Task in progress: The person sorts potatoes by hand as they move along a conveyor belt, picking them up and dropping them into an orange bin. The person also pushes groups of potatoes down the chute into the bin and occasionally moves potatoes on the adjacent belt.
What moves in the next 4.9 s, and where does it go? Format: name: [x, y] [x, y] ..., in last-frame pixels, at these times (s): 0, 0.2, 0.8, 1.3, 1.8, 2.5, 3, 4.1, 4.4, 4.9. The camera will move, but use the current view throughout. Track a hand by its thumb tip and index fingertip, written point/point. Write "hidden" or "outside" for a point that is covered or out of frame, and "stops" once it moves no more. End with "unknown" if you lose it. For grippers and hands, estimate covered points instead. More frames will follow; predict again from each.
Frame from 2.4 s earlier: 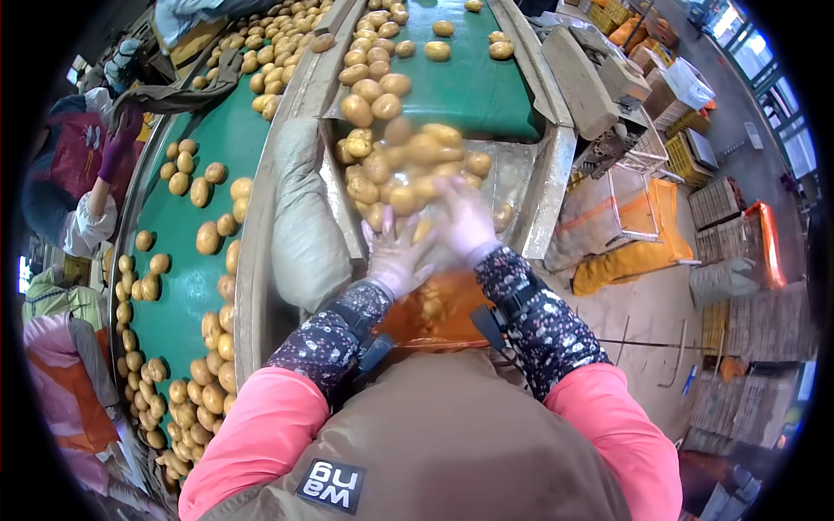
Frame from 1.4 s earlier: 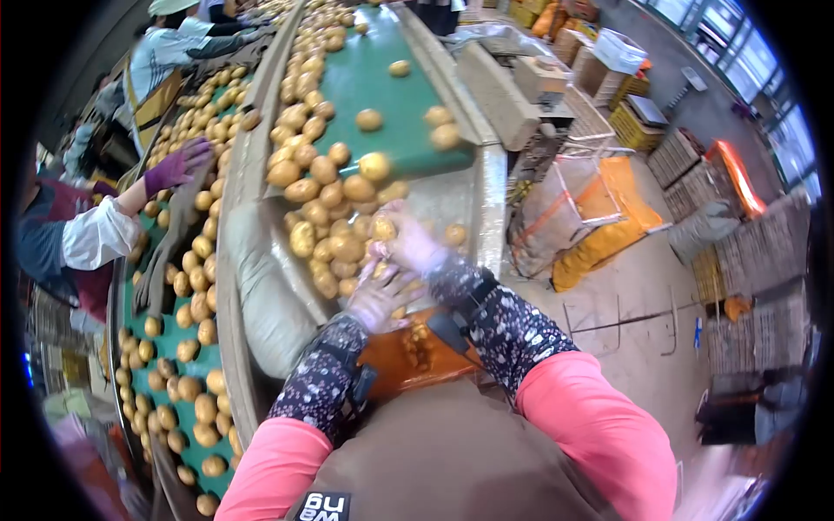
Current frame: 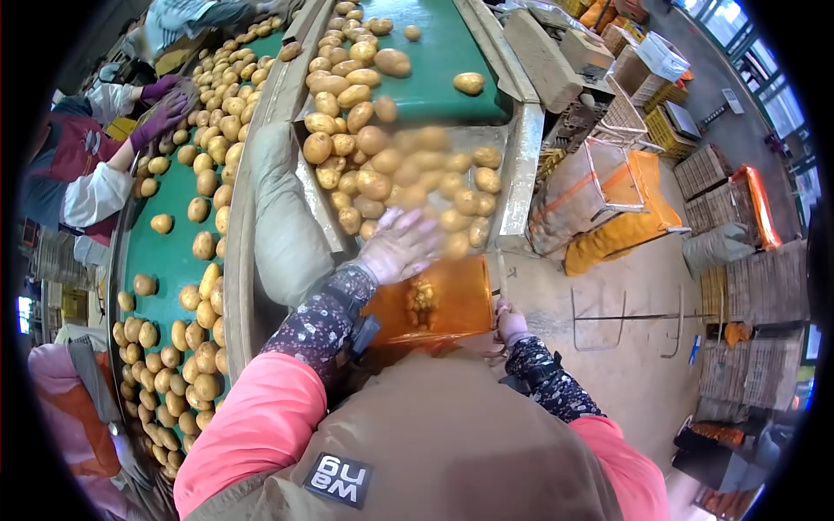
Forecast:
left hand: [422, 261]/[437, 237] [409, 250]/[418, 220] [411, 253]/[408, 217] [420, 266]/[421, 239] [420, 287]/[428, 262] [424, 262]/[417, 228] [426, 281]/[435, 257] [423, 246]/[429, 216] [413, 239]/[407, 208] [425, 246]/[425, 212]
right hand: [497, 305]/[494, 311] [496, 307]/[504, 300] [422, 231]/[420, 212] [410, 215]/[409, 181] [428, 165]/[430, 133] [383, 191]/[370, 164] [382, 204]/[375, 181] [445, 168]/[442, 141] [452, 174]/[445, 148] [447, 170]/[437, 154]

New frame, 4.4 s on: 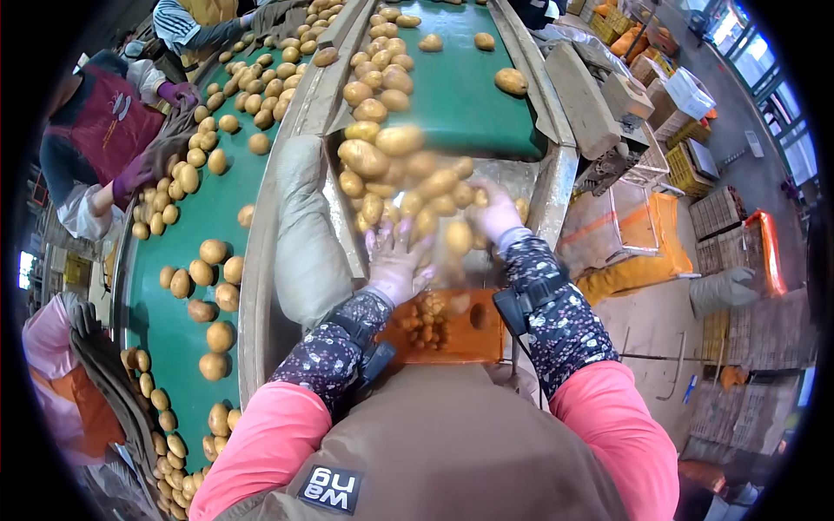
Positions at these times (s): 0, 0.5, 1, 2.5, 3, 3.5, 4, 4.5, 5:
yellow potato: hidden [357, 158] [357, 158] [451, 219] [614, 182] hidden hidden hidden hidden
golden potato: hidden hidden hidden [514, 181] [514, 181] [514, 181] [522, 186] [647, 172] hidden
left hand: [431, 269]/[428, 238] [442, 278]/[446, 245] [439, 276]/[441, 247] [433, 296]/[443, 273] [441, 296]/[457, 269] [439, 301]/[455, 273] [439, 292]/[449, 258] [441, 303]/[460, 282] [438, 285]/[456, 272]
right hand: [476, 209]/[473, 181] [475, 210]/[466, 189] [350, 229]/[339, 190] [440, 226]/[450, 199] [595, 189]/[617, 166] [533, 199]/[529, 173] [495, 215]/[505, 193] [633, 175]/[669, 160] [541, 231]/[538, 209]

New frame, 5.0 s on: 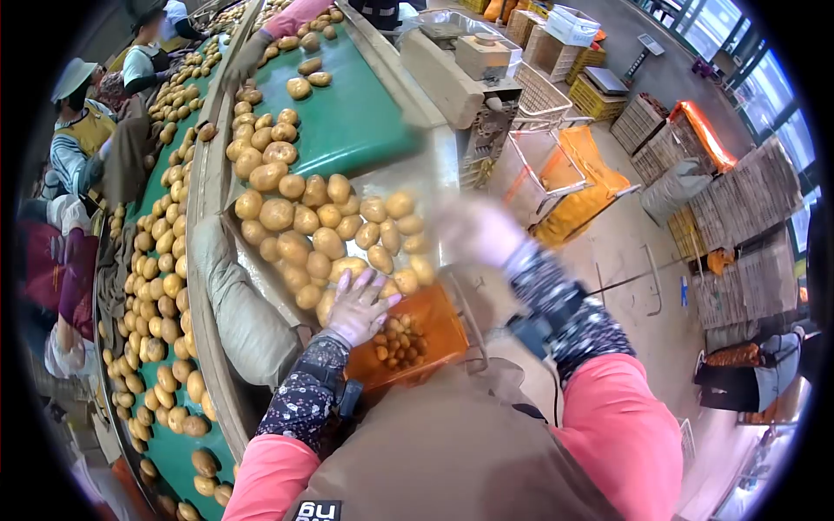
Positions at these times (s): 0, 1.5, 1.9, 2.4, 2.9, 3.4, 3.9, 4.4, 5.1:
brown potato: hidden hidden hidden hidden [347, 236] [581, 115] hidden hidden hidden
left hand: [385, 316]/[395, 298] [369, 290]/[354, 260] [381, 320]/[382, 291] [384, 316]/[386, 289] [369, 291]/[353, 258] [385, 324]/[394, 299] [382, 318]/[389, 291] [370, 302]/[354, 271] [386, 332]/[381, 297]
right hand: [446, 233]/[435, 214] [386, 260]/[383, 253] [497, 152]/[505, 126] [427, 189]/[412, 161] [358, 254]/[344, 223] [551, 123]/[567, 99] [410, 245]/[392, 232] [383, 267]/[376, 251] [381, 248]/[380, 224]

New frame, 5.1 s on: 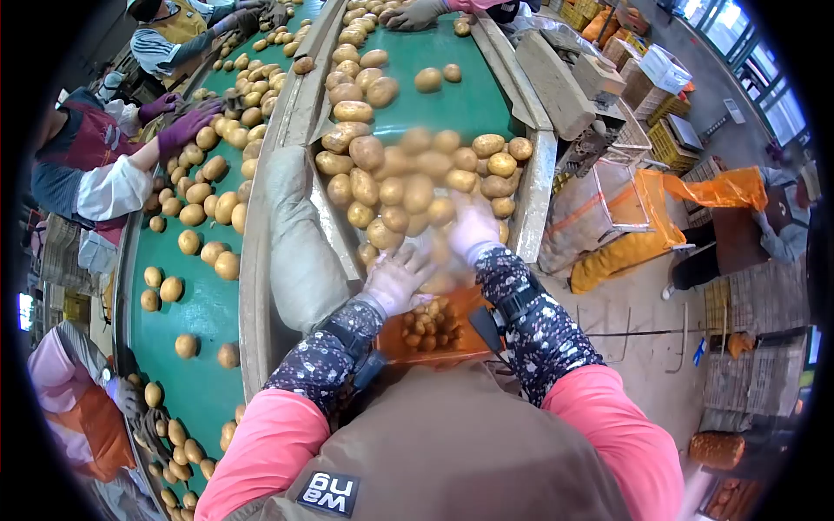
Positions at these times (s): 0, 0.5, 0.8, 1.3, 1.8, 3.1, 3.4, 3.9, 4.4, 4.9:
yellow potato: hidden hidden hidden [452, 225] [469, 234] hidden hidden hidden hidden hidden
brown potato: hidden hidden hidden hidden hidden hidden hidden [473, 201] [761, 85] hidden
left hand: [427, 301]/[433, 266] [442, 302]/[444, 252] [441, 296]/[444, 251] [431, 269]/[424, 235] [432, 274]/[439, 242] [442, 295]/[450, 255] [432, 301]/[445, 262] [447, 296]/[457, 257] [445, 293]/[453, 252] [432, 292]/[437, 260]
right hand: [449, 218]/[454, 194] [438, 238]/[446, 206] [443, 230]/[447, 205] [452, 226]/[446, 203] [476, 217]/[465, 215] [438, 210]/[445, 195] [439, 220]/[444, 207] [480, 193]/[466, 182] [733, 95]/[763, 88] [440, 241]/[434, 215]

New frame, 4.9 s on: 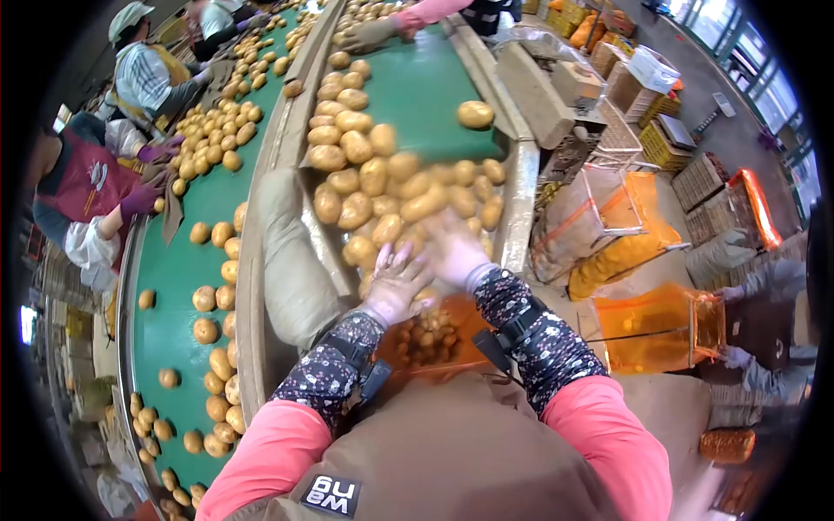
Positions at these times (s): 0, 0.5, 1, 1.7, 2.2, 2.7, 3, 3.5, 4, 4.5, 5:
left hand: [427, 303]/[431, 271] [423, 301]/[427, 271] [419, 280]/[417, 248] [431, 308]/[445, 285] [424, 313]/[436, 287] [426, 303]/[425, 269] [431, 320]/[436, 298] [429, 313]/[445, 279] [425, 313]/[441, 278] [422, 276]/[418, 241] [421, 303]/[406, 288]
right hand: [433, 252]/[427, 226] [419, 233]/[412, 201] [415, 233]/[411, 201] [576, 132]/[618, 107] [465, 189]/[455, 165] [410, 236]/[402, 208] [363, 261]/[352, 247] [501, 136]/[521, 91] [488, 154]/[469, 128] [431, 233]/[421, 194] [366, 232]/[354, 221]

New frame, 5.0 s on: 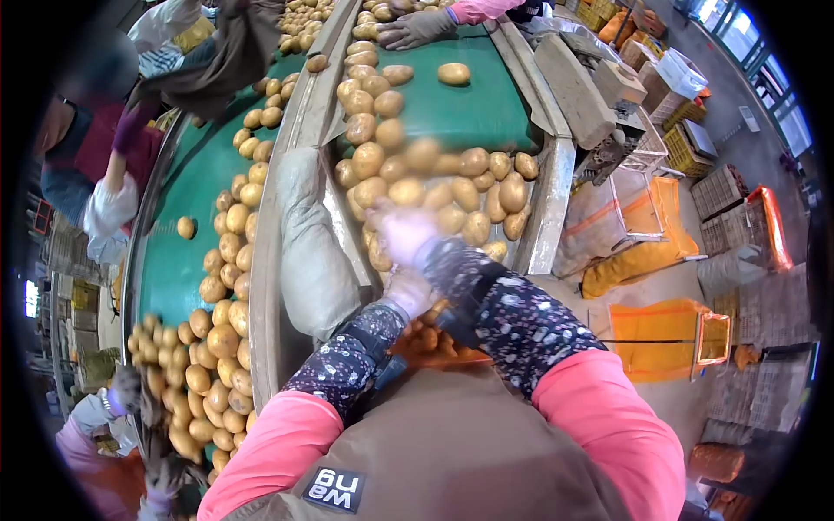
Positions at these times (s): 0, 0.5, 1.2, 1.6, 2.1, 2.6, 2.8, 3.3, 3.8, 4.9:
tan potato: hidden hidden hidden hidden hidden hidden [461, 194] [449, 212] hidden hidden
left hand: [435, 299]/[420, 282] [440, 311]/[452, 299] [440, 306]/[462, 282] [436, 305]/[452, 285] [441, 293]/[441, 251] [437, 292]/[435, 251] [440, 290]/[439, 249] [439, 299]/[449, 261] [438, 286]/[440, 253] [437, 291]/[444, 256]
right hand: [382, 229]/[371, 217] [404, 248]/[401, 233] [707, 99]/[721, 74] [468, 196]/[469, 188] [474, 211]/[471, 202] [474, 198]/[476, 187] [473, 184]/[466, 176] [460, 196]/[429, 202] [444, 254]/[438, 238] [474, 217]/[472, 180]

